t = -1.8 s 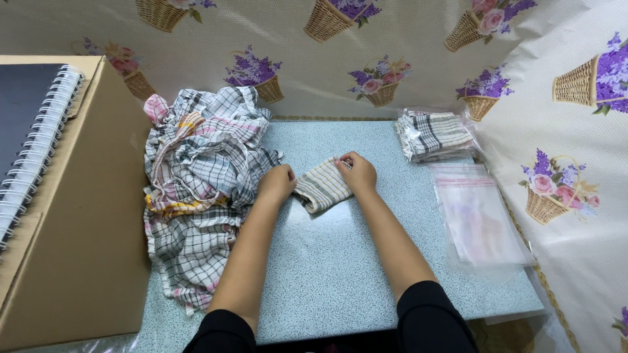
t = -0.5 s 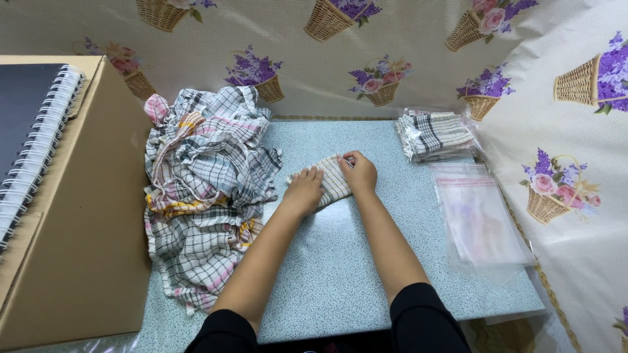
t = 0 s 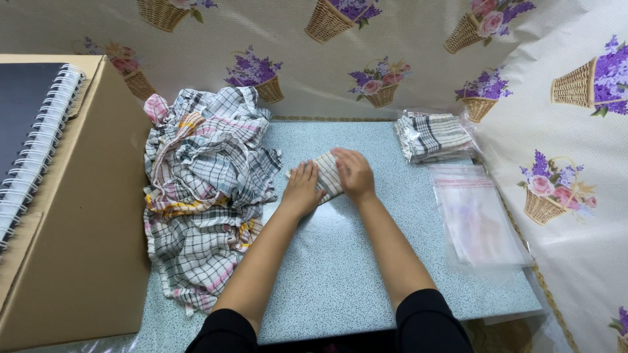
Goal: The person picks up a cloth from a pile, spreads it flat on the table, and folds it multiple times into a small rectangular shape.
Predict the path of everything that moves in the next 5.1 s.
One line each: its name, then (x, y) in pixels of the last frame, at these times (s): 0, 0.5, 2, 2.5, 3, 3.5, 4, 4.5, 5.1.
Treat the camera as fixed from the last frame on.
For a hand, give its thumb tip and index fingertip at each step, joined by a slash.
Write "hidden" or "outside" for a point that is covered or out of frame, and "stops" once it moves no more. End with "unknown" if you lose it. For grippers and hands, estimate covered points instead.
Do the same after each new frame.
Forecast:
left hand: (326, 192)/(316, 168) (328, 191)/(302, 162) (313, 190)/(311, 191) (313, 179)/(310, 182) (313, 182)/(313, 179) (304, 179)/(311, 189) (315, 183)/(305, 180) (303, 177)/(300, 171) (301, 172)/(302, 175)
right hand: (337, 158)/(332, 153) (346, 164)/(345, 154) (359, 164)/(360, 160) (358, 165)/(359, 164) (358, 165)/(359, 164) (358, 165)/(359, 164) (357, 164)/(354, 171) (359, 162)/(357, 164) (349, 162)/(350, 166)

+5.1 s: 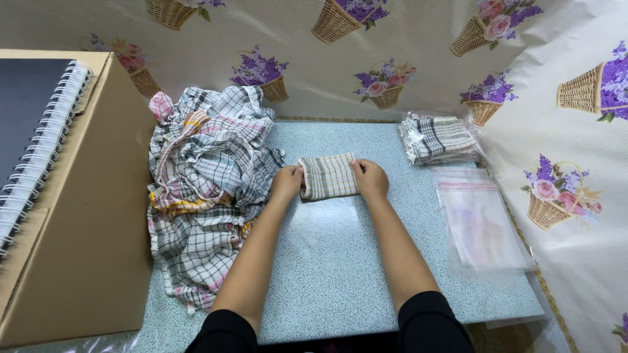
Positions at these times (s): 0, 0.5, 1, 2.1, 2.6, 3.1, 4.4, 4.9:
left hand: (304, 171)/(305, 174) (300, 175)/(300, 176) (306, 175)/(302, 179) (306, 178)/(297, 168) (300, 179)/(294, 168) (305, 181)/(299, 169) (323, 184)/(309, 163) (323, 180)/(314, 162)
right hand: (352, 162)/(353, 165) (355, 162)/(355, 164) (354, 165)/(354, 166) (362, 177)/(363, 178) (357, 181)/(364, 183) (362, 178)/(360, 180) (336, 168)/(352, 155) (319, 175)/(326, 155)

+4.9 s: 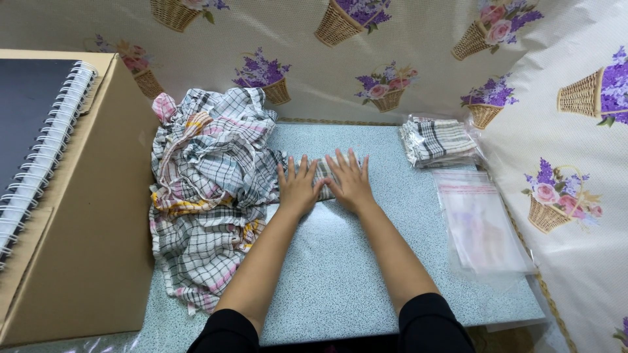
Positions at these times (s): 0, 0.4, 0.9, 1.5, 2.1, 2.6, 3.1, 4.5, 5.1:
folded beige plaid cloth: (330, 179) (330, 180) (333, 192) (332, 185) (339, 163) (329, 164) (329, 154) (330, 162) (340, 164)
left hand: (325, 181)/(316, 163) (324, 185)/(314, 168) (307, 186)/(305, 173) (305, 181)/(305, 175) (320, 173)/(317, 162) (315, 171)/(308, 155) (316, 169)/(304, 153) (316, 174)/(309, 155) (319, 172)/(315, 155)
right hand: (321, 176)/(328, 156) (340, 172)/(349, 162) (338, 180)/(341, 167) (349, 176)/(344, 155) (370, 156)/(361, 150) (338, 156)/(344, 142) (358, 144)/(361, 146) (332, 150)/(345, 138) (319, 168)/(326, 149)

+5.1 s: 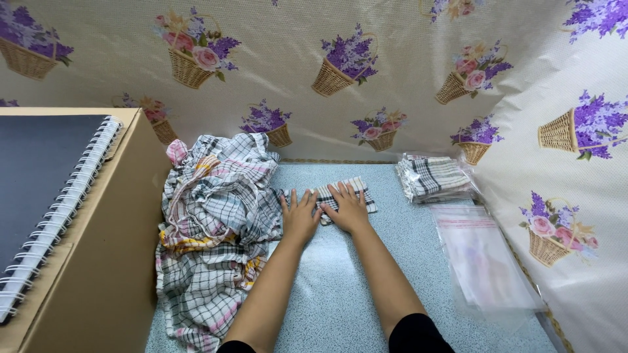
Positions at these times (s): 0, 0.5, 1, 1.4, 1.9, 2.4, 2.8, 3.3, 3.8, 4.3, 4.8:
left hand: (322, 210)/(317, 194) (316, 212)/(311, 194) (318, 213)/(318, 199) (319, 210)/(317, 199) (322, 208)/(315, 209) (323, 207)/(317, 199) (318, 211)/(314, 199) (322, 207)/(318, 203) (315, 208)/(320, 194) (317, 206)/(320, 196) (303, 198)/(301, 178)
right hand: (321, 205)/(328, 188) (311, 212)/(314, 192) (310, 207)/(318, 191) (339, 196)/(350, 184) (344, 188)/(361, 184) (356, 191)/(358, 193) (359, 187)/(361, 190) (353, 187)/(355, 190) (359, 182)/(358, 184) (362, 183)/(364, 183) (361, 180)/(365, 178)

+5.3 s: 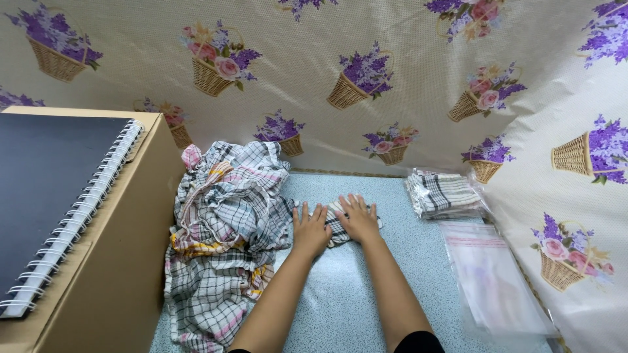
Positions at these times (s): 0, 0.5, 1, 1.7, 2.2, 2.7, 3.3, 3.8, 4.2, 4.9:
folded beige plaid cloth: (343, 223) (344, 226) (350, 211) (348, 218) (342, 217) (334, 208) (334, 212) (334, 211) (330, 210) (348, 220)
left hand: (330, 227)/(326, 209) (326, 227)/(320, 215) (324, 211)/(323, 205) (323, 225)/(329, 217) (330, 224)/(329, 208) (323, 221)/(322, 219) (325, 209)/(322, 190) (310, 204)/(311, 197) (312, 202)/(308, 196) (324, 209)/(321, 197)
right hand: (336, 211)/(340, 197) (351, 210)/(363, 205) (357, 199)/(367, 192) (364, 217)/(373, 211) (332, 210)/(337, 199) (327, 213)/(331, 206) (355, 191)/(352, 192) (360, 194)/(362, 188) (357, 203)/(359, 195) (369, 187)/(373, 179)

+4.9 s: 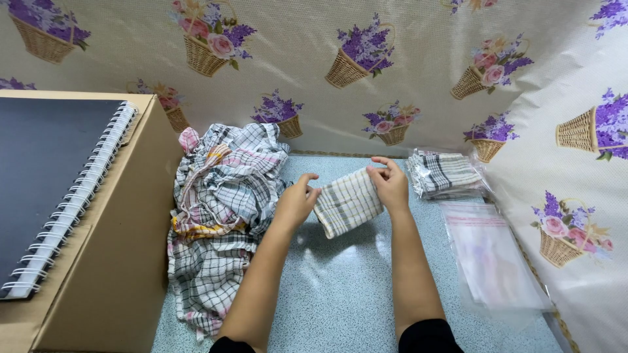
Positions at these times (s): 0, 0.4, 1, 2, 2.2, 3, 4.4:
folded beige plaid cloth: (347, 203) (346, 211) (332, 208) (346, 209) (341, 211) (350, 225) (351, 220)
left hand: (322, 192)/(319, 179) (348, 225)/(332, 202) (338, 219)/(314, 198) (344, 224)/(332, 203) (342, 223)/(332, 205) (327, 216)/(325, 210) (349, 219)/(349, 208)
right hand: (369, 169)/(372, 160) (335, 214)/(345, 181) (328, 200)/(326, 194) (337, 198)/(335, 191) (343, 196)/(341, 190) (364, 204)/(366, 201) (371, 187)/(368, 191)

